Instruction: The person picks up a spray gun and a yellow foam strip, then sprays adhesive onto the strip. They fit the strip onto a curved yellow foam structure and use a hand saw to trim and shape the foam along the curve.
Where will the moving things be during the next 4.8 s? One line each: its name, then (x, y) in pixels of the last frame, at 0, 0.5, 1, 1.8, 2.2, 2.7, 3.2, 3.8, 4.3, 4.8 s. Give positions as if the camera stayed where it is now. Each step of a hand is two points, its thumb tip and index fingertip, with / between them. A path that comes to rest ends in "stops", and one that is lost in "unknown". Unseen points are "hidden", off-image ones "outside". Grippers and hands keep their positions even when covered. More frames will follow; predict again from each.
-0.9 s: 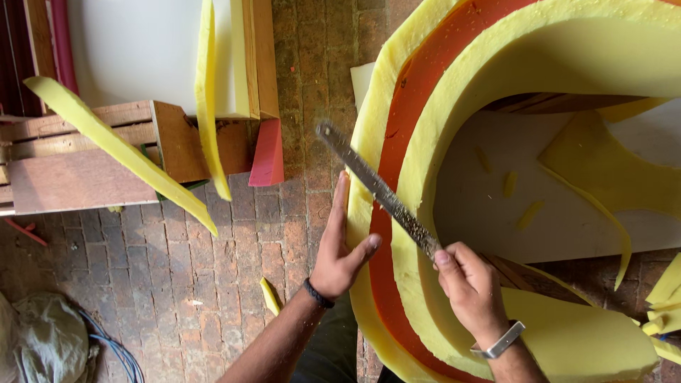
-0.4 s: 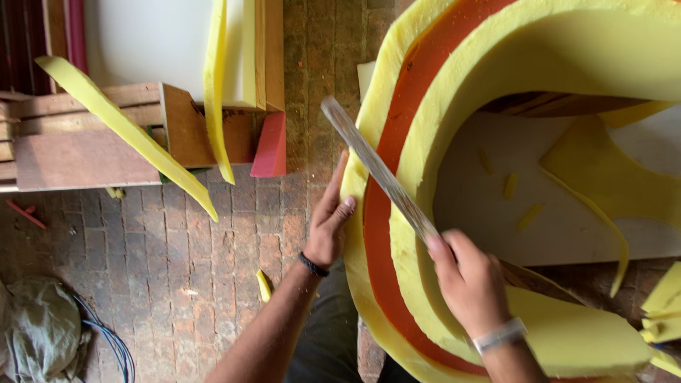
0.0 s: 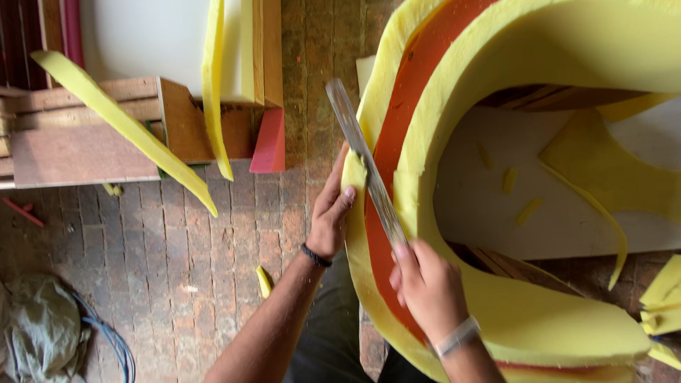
long metal saw blade: (367, 165) (366, 184) (422, 82) (542, 29) (500, 12) (459, 7) outside outside outside outside
left hand: (354, 187)/(345, 148) (350, 200)/(349, 153) (371, 196)/(353, 138) (384, 131)/(369, 74) (435, 136)/(416, 72) (419, 138)/(394, 67) (438, 27)/outside (458, 96)/(455, 22) outside (489, 72)/outside
right hand: (402, 257)/(399, 273) (400, 273)/(393, 289) (420, 168)/(425, 173) (457, 118)/(465, 127) (457, 113)/(449, 119) (446, 114)/(442, 119) (479, 64)/(483, 81) (467, 66)/(464, 80) (526, 58)/(516, 62) (511, 46)/(497, 55)

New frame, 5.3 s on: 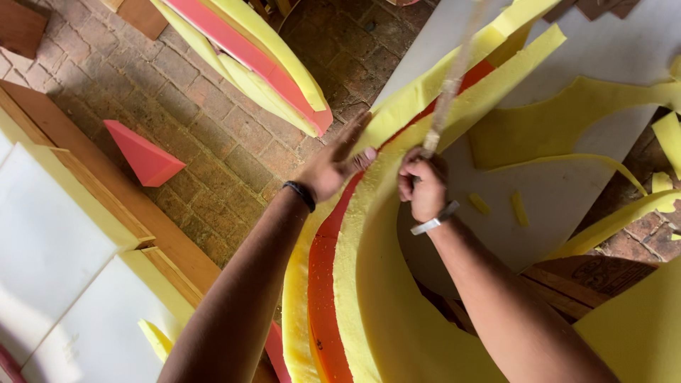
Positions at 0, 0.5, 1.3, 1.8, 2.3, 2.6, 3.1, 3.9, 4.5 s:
long metal saw blade: (455, 74) (431, 78) (279, 226) (290, 235) (284, 222) (281, 221) (272, 271) (387, 174) outside
left hand: (373, 156)/(361, 112) (383, 184)/(370, 113) (352, 220)/(317, 203) (333, 216)/(326, 206) (346, 234)/(294, 222) (335, 246)/(301, 235) (325, 249)/(310, 237) (348, 247)/(311, 231) (362, 349)/(294, 319)
right hand: (415, 166)/(410, 174) (397, 162)/(395, 170) (352, 203)/(305, 172) (338, 187)/(327, 181) (334, 187)/(325, 180) (336, 204)/(313, 182) (327, 231)/(304, 219) (423, 246)/(417, 228) outside

